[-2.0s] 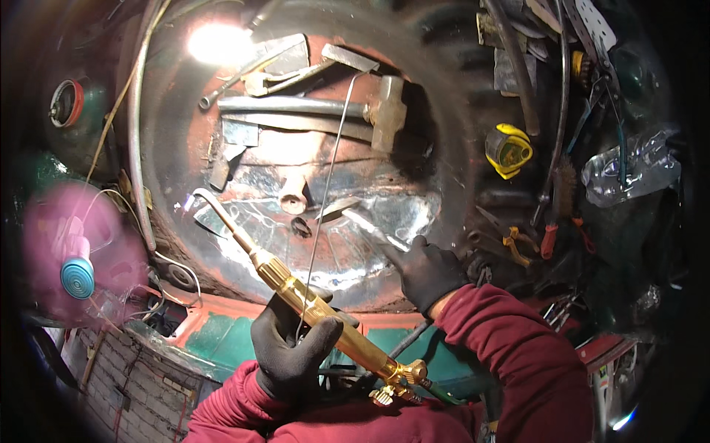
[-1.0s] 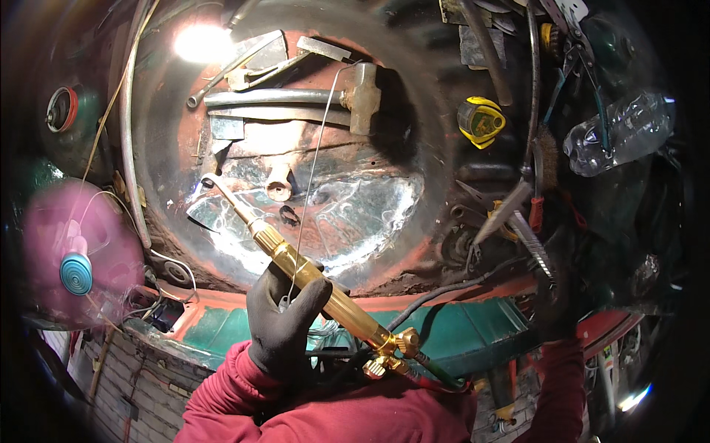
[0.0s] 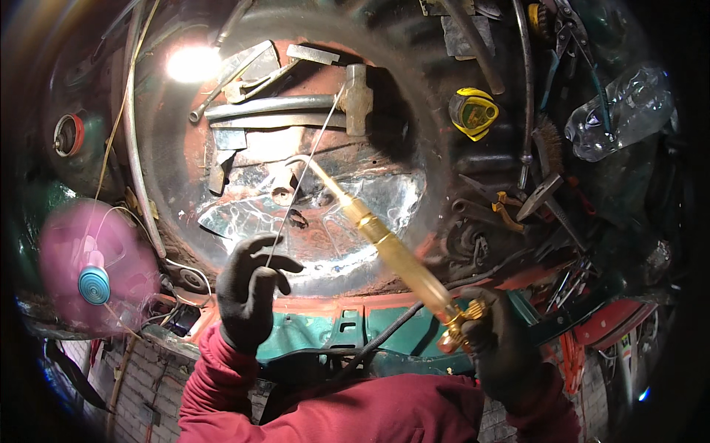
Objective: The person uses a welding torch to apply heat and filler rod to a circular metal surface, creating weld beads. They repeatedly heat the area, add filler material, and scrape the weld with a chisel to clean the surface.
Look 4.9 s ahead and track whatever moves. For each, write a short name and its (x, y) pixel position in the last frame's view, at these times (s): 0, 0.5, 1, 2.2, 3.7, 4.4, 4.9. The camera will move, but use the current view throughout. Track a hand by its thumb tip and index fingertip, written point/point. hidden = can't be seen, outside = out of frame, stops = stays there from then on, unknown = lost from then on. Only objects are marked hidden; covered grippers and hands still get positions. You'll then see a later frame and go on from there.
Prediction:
brass welding torch: (388, 246) (443, 229) (438, 239) (431, 237) stops
thin metal filler rod: (305, 172) (323, 208) (324, 215) (319, 221) stops
left hand: (263, 260)/(276, 238) (286, 270)/(292, 238) (289, 270)/(296, 241) (281, 275)/(290, 247) stops
right hand: (470, 323)/(463, 297) (502, 269)/(489, 283) (491, 274)/(479, 287) (484, 267)/(474, 292) stops

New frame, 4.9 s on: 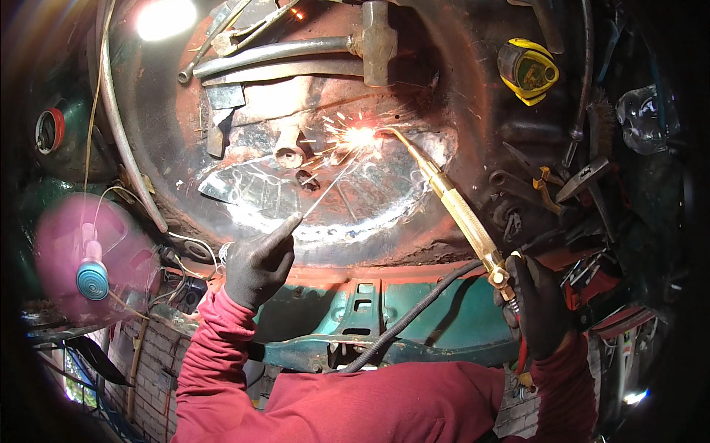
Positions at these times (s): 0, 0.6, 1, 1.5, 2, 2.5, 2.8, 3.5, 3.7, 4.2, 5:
brass welding torch: (463, 215) (461, 215) (461, 215) (460, 215) (459, 215) (459, 216) (458, 215) (495, 225) (517, 235) (553, 262) (649, 200)
thin metal filler rod: (330, 186) (329, 187) (328, 186) (328, 186) (327, 185) (327, 185) (326, 186) (311, 195) (307, 199) (263, 264) (192, 242)
left hand: (288, 247)/(297, 215) (287, 248)/(295, 215) (287, 249)/(296, 214) (282, 248)/(295, 212) (287, 247)/(295, 215) (286, 247)/(295, 214) (285, 245)/(295, 214) (265, 267)/(270, 239) (261, 273)/(265, 248) (244, 309)/(237, 299) (221, 304)/(206, 287)
right hand: (517, 255)/(502, 279) (516, 256)/(501, 280) (517, 254)/(503, 283) (514, 255)/(500, 280) (514, 256)/(500, 279) (514, 256)/(501, 281) (514, 255)/(502, 284) (551, 313)/(544, 298) (570, 349)/(554, 314) (564, 365)/(575, 329) (661, 281)/(661, 263)

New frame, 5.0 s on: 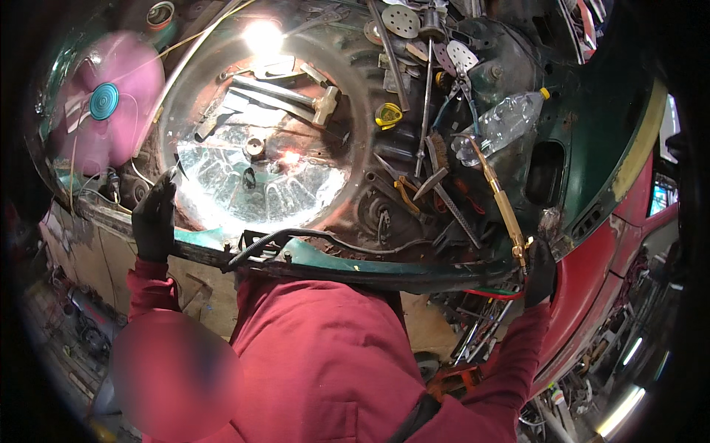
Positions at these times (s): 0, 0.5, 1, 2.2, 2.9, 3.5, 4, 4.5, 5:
brass welding torch: (501, 202) (491, 195) (479, 188) stops
small steel chisel-headed hammer: (448, 203) (448, 203) (453, 201) (318, 161) (313, 160) (310, 152) (323, 131) (342, 158) (337, 180)
left hand: (170, 191)/(168, 174) (179, 186)/(178, 168) (182, 187)/(180, 169) (181, 188)/(181, 168) (183, 181)/(180, 163) (181, 184)/(177, 162) (177, 187)/(178, 168) (174, 191)/(173, 172) (172, 193)/(171, 174)
right hand: (537, 245)/(532, 238) (531, 235)/(536, 222) (456, 213)/(460, 207) (336, 184)/(325, 161) (334, 182)/(320, 160) (334, 174)/(318, 152) (351, 158)/(341, 133) (365, 185)/(363, 172) (358, 199)/(361, 187)

